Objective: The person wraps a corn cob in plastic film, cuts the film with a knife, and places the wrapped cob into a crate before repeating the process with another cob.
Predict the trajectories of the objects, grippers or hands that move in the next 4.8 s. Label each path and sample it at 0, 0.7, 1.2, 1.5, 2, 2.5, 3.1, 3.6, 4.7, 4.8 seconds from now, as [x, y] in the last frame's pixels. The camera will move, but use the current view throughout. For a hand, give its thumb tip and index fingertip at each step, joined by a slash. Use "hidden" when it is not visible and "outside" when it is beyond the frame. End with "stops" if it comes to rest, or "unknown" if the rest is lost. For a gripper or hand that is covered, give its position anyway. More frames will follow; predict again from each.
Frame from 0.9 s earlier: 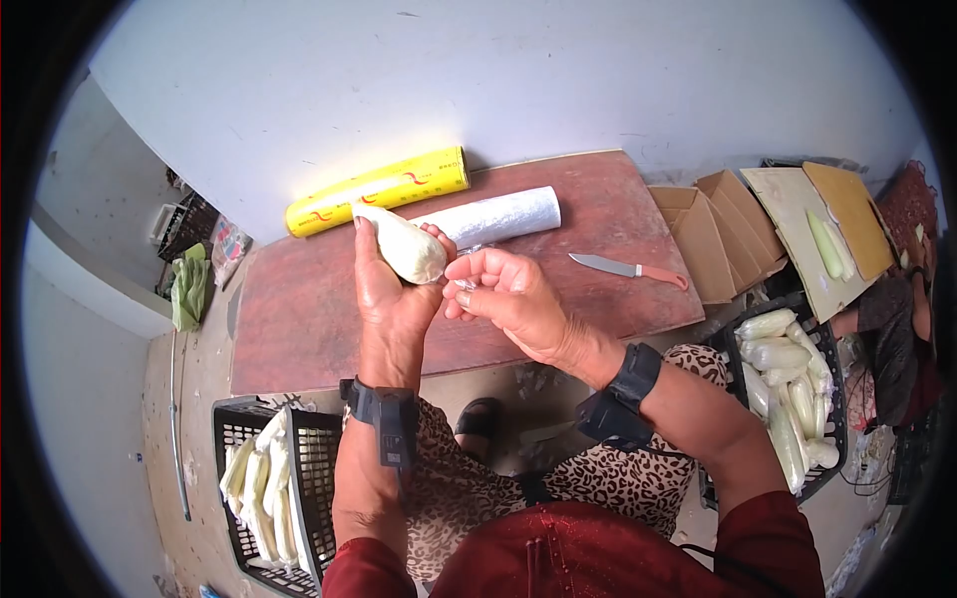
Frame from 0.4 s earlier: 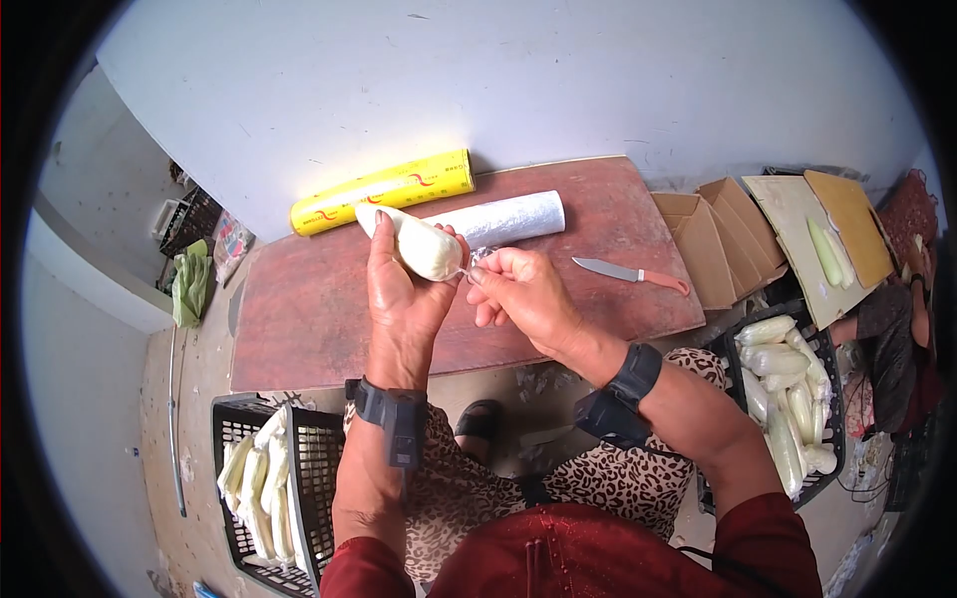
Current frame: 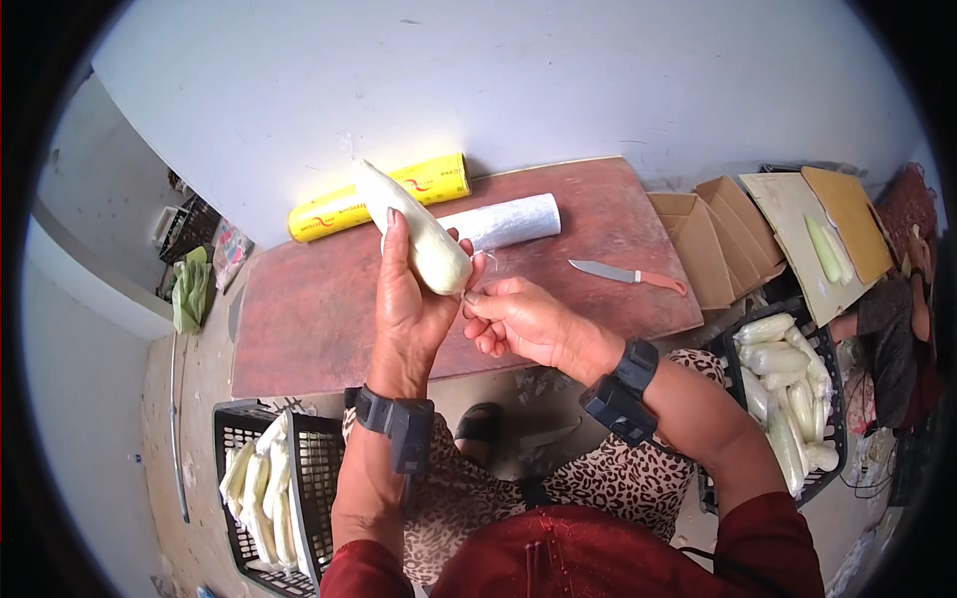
corn cob wrapped in plastic film: [419, 235] [422, 242] [426, 253] [426, 245] [425, 231] [433, 226] [490, 290] [500, 383] [498, 418] [498, 420]
knife with orange handle: [628, 277] [628, 277] [628, 277] [628, 277] [628, 277] [628, 277] [628, 277] [620, 275] [544, 345] [530, 354]
left hand: [391, 217]/[427, 221] [389, 225]/[440, 231] [397, 229]/[433, 231] [398, 229]/[437, 233] [395, 221]/[452, 228] [404, 226]/[456, 230] [469, 291]/[508, 312] [486, 383]/[506, 397] [492, 414]/[506, 424] [491, 418]/[506, 430]
right hand: [467, 294]/[465, 313] [467, 309]/[474, 321] [474, 302]/[478, 295] [471, 304]/[475, 301] [467, 313]/[467, 330] [476, 317]/[479, 315] [508, 381]/[508, 377] [620, 272]/[622, 268] [573, 358]/[575, 342] [556, 368]/[556, 350]

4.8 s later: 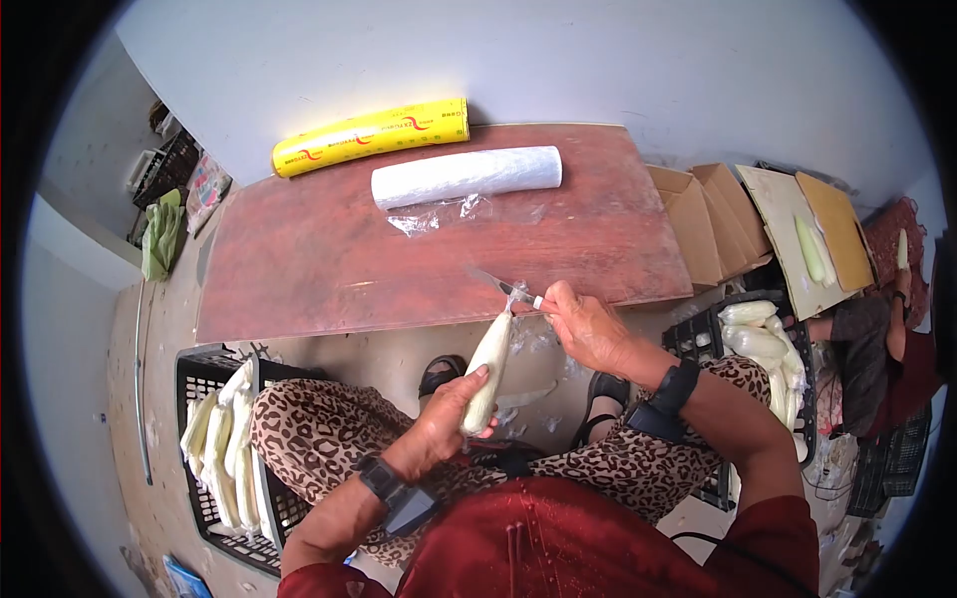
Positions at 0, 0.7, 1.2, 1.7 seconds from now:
right hand: [555, 319]/[558, 300] [544, 324]/[546, 310] stops

